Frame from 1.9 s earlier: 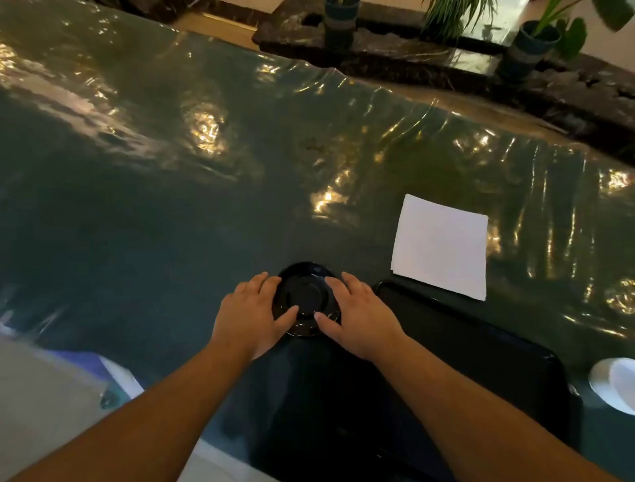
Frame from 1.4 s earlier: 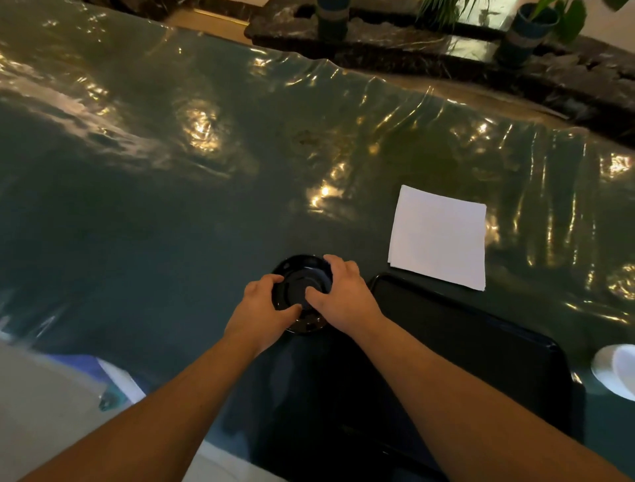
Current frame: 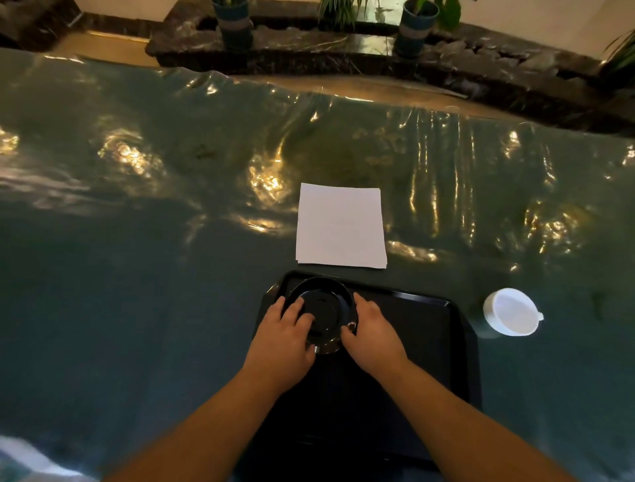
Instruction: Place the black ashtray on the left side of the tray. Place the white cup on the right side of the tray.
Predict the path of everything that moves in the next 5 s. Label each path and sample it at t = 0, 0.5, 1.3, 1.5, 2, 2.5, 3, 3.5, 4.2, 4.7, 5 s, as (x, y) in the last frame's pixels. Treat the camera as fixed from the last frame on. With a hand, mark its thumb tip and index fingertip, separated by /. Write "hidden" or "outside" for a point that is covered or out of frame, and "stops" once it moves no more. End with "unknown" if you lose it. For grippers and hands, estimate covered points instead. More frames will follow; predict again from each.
white cup with handle: (512, 312) (512, 312) (512, 312) (512, 312) (512, 312) (512, 312) (522, 315) (542, 324) (475, 329) (470, 330) (476, 324)
left hand: (315, 342)/(311, 314) (330, 347)/(321, 309) (418, 323)/(406, 277) (447, 323)/(433, 275) (499, 328)/(488, 282) (539, 332)/(526, 288) (544, 304)/(511, 278) (537, 309)/(517, 293) (443, 310)/(437, 309) (429, 328)/(421, 306) (427, 327)/(412, 292)
right hand: (343, 325)/(354, 290) (342, 326)/(353, 287) (427, 316)/(446, 275) (455, 320)/(475, 281) (507, 330)/(529, 294) (549, 335)/(571, 308) (545, 331)/(551, 318) (548, 334)/(560, 306) (480, 330)/(472, 311) (465, 322)/(456, 311) (462, 315)/(458, 305)

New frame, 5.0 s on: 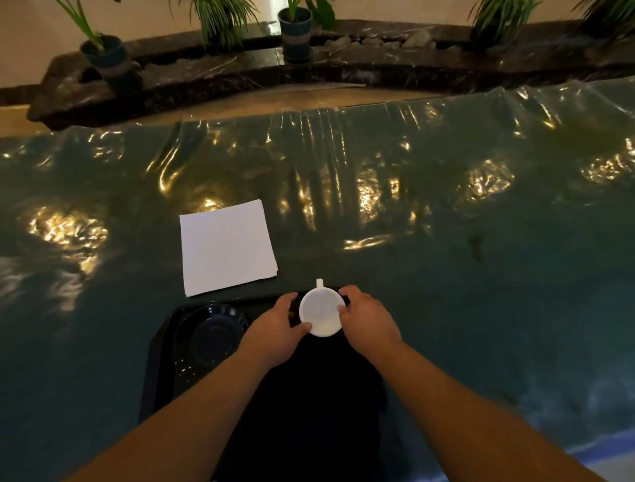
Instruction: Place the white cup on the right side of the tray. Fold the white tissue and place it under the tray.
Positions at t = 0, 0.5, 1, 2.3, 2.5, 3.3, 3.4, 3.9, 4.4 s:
white cup with handle: (321, 311) (323, 311) (335, 314) (323, 318) stops
white paper tissue: (227, 247) (227, 247) (227, 247) (224, 246) (224, 246) (219, 236) (219, 245) (225, 319) (248, 339)
left hand: (310, 322)/(295, 292) (312, 318)/(304, 301) (325, 322)/(315, 305) (187, 260)/(173, 267) (184, 250)/(184, 265) (185, 248)/(199, 235) (182, 266)/(202, 248) (158, 302)/(190, 315) (198, 346)/(206, 330)
right hand: (341, 300)/(341, 291) (343, 302)/(341, 294) (356, 301)/(351, 298) (234, 260)/(263, 239) (249, 241)/(277, 238) (262, 244)/(254, 252) (265, 234)/(249, 247) (244, 305)/(238, 296) (270, 309)/(267, 316)

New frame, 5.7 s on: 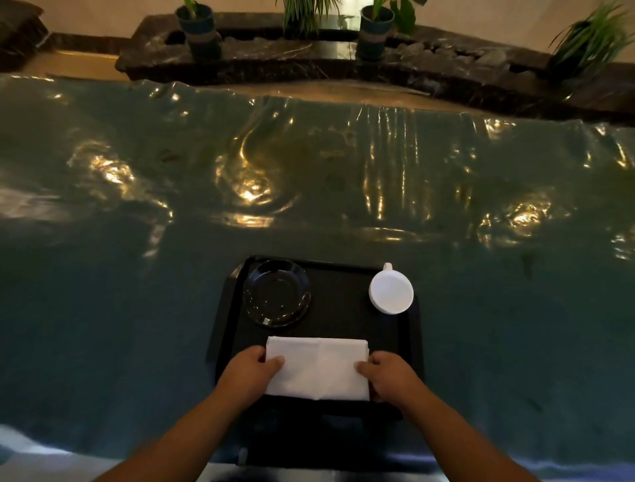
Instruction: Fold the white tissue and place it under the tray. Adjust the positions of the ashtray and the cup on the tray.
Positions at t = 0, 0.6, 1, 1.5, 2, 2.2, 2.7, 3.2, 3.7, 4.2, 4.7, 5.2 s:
round black ashtray: (277, 293) (277, 293) (277, 293) (276, 289) (275, 289) (276, 289) (278, 289) (279, 288) (287, 290) (294, 290) (303, 291) (312, 291)
left hand: (281, 357)/(274, 361) (275, 392)/(282, 367) (273, 379)/(274, 352) (280, 309)/(274, 276) (279, 303)/(278, 269) (279, 304)/(278, 269) (279, 308)/(279, 270) (280, 308)/(281, 269) (288, 309)/(290, 271) (295, 310)/(297, 272) (305, 311)/(307, 273) (313, 311)/(316, 273)
right hand: (357, 365)/(364, 373) (350, 384)/(345, 360) (356, 367)/(358, 350) (293, 307)/(288, 280) (289, 303)/(278, 274) (286, 303)/(278, 274) (287, 302)/(279, 273) (287, 302)/(280, 273) (296, 304)/(289, 275) (304, 306)/(296, 276) (314, 307)/(307, 276) (320, 306)/(315, 277)

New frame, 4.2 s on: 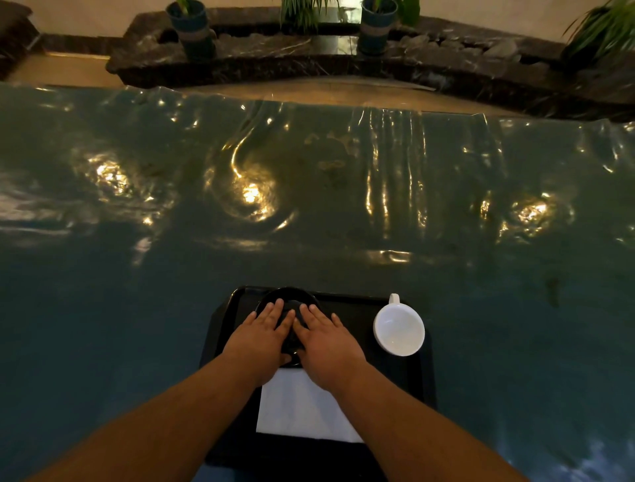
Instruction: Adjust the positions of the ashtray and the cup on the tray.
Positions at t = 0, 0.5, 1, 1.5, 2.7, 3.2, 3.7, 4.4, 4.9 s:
round black ashtray: (289, 326) (299, 327) (309, 328) stops
left hand: (290, 350)/(293, 305) (302, 351)/(304, 306) (311, 351)/(314, 306) (321, 344)/(318, 311) (382, 328)/(370, 332) (394, 305)/(376, 293) (377, 314)/(364, 312) (388, 319)/(370, 314) (383, 318)/(372, 321)
right hand: (300, 346)/(292, 310) (311, 347)/(304, 310) (319, 346)/(313, 311) (329, 342)/(322, 323) (421, 323)/(414, 320) (421, 327)/(429, 320) (426, 326)/(421, 325) (417, 312)/(426, 300) (421, 326)/(417, 318)

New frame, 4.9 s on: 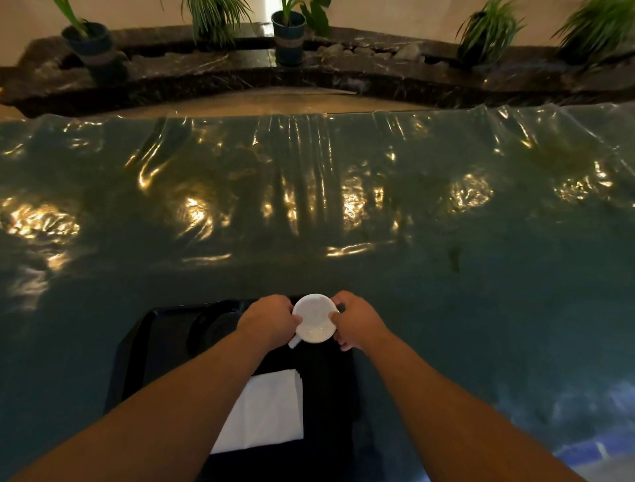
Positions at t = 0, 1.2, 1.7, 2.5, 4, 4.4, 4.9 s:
white cup with handle: (315, 318) (315, 317) (315, 315) (312, 311) (275, 312) stops
left hand: (299, 315)/(290, 319) (301, 313)/(289, 320) (302, 316)/(289, 327) (249, 348)/(237, 310) (231, 356)/(236, 314) (231, 354)/(236, 317) (202, 441)/(209, 421)
right hand: (336, 315)/(331, 308) (333, 310)/(332, 311) (329, 302)/(330, 304) (296, 333)/(310, 282) (255, 335)/(272, 284) (252, 335)/(271, 277) (282, 430)/(274, 405)

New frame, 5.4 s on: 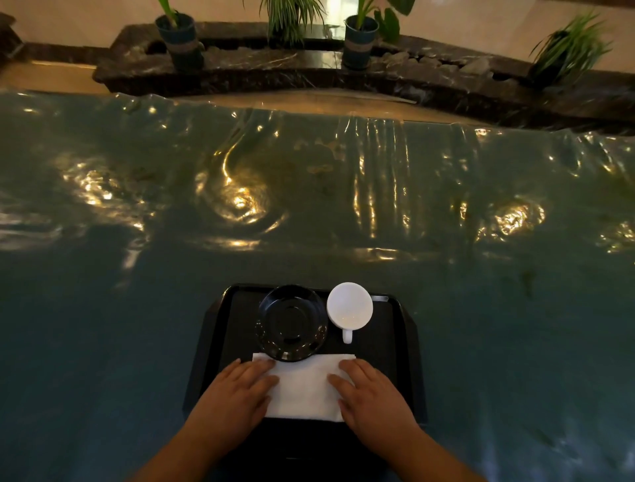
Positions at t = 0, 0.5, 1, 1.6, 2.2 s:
left hand: (265, 406)/(272, 388) (260, 395)/(265, 381) (301, 342)/(294, 301) (292, 341)/(292, 303) (281, 379)/(277, 378)
right hand: (341, 406)/(332, 384) (335, 393)/(326, 375) (333, 324)/(344, 275) (327, 323)/(339, 277) (333, 370)/(324, 354)

